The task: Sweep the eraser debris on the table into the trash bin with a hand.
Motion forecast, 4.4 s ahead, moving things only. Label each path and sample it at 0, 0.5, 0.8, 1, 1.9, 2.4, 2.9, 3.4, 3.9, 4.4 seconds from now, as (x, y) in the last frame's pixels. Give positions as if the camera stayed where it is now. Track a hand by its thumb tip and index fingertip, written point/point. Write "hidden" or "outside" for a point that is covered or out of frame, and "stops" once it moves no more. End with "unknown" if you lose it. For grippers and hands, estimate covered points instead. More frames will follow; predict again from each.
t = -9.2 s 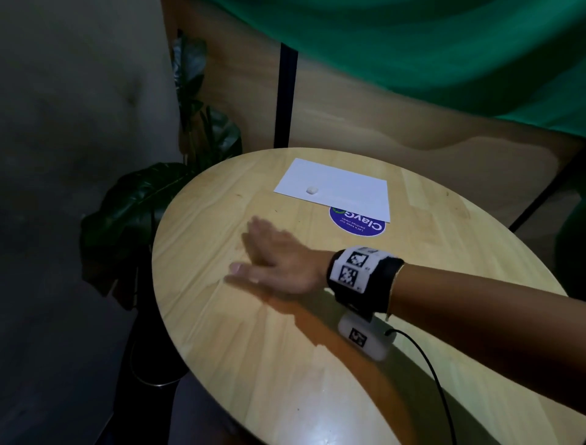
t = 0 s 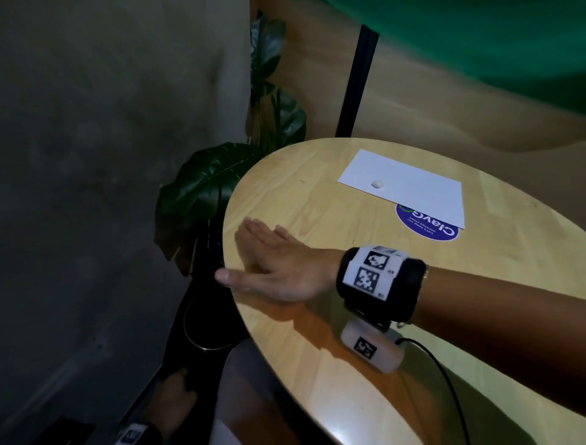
black trash bin with metal rim: (212, 328) (212, 328) (203, 320) (198, 323) (197, 300) (198, 302) (196, 302) (191, 304) (195, 309) (197, 303)
dark eraser debris: hidden (273, 253) (273, 253) (273, 253) (273, 253) (241, 260) hidden hidden hidden hidden
right hand: (227, 274)/(244, 228) (310, 203)/(315, 186) (308, 204)/(315, 185) (307, 204)/(315, 185) (250, 274)/(299, 233) (255, 249)/(291, 211) (199, 282)/(226, 230) (196, 342)/(204, 275) (202, 335)/(221, 265) (222, 265)/(269, 223)

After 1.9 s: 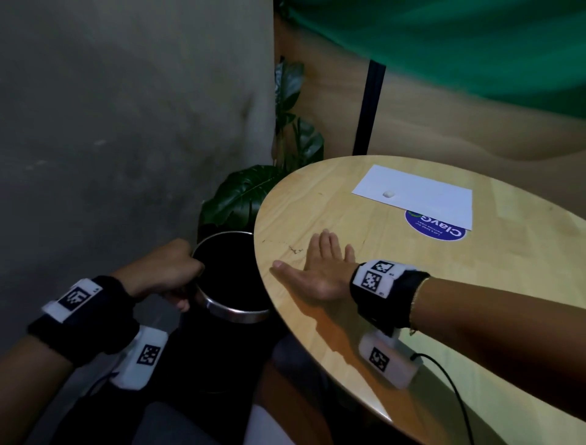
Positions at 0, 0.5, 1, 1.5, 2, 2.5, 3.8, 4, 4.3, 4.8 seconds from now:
black trash bin with metal rim: (233, 289) (234, 291) (233, 290) (229, 292) (233, 295) (234, 291) (233, 280) (229, 277) (232, 277) (227, 255)
dark eraser debris: (294, 250) (269, 255) hidden hidden hidden hidden hidden hidden hidden hidden
left hand: (187, 275)/(191, 290) (200, 266)/(198, 281) (193, 275)/(194, 289) (199, 269)/(197, 281) (190, 279)/(193, 294) (195, 278)/(195, 292) (194, 266)/(194, 278) (197, 259)/(196, 272) (193, 268)/(191, 280) (193, 232)/(192, 242)
right hand: (276, 265)/(317, 235) (280, 244)/(310, 216) (237, 267)/(257, 231) (235, 313)/(240, 266) (240, 308)/(253, 259) (254, 258)/(292, 227) (259, 239)/(291, 211) (219, 281)/(227, 247) (275, 231)/(296, 210) (237, 247)/(261, 217)

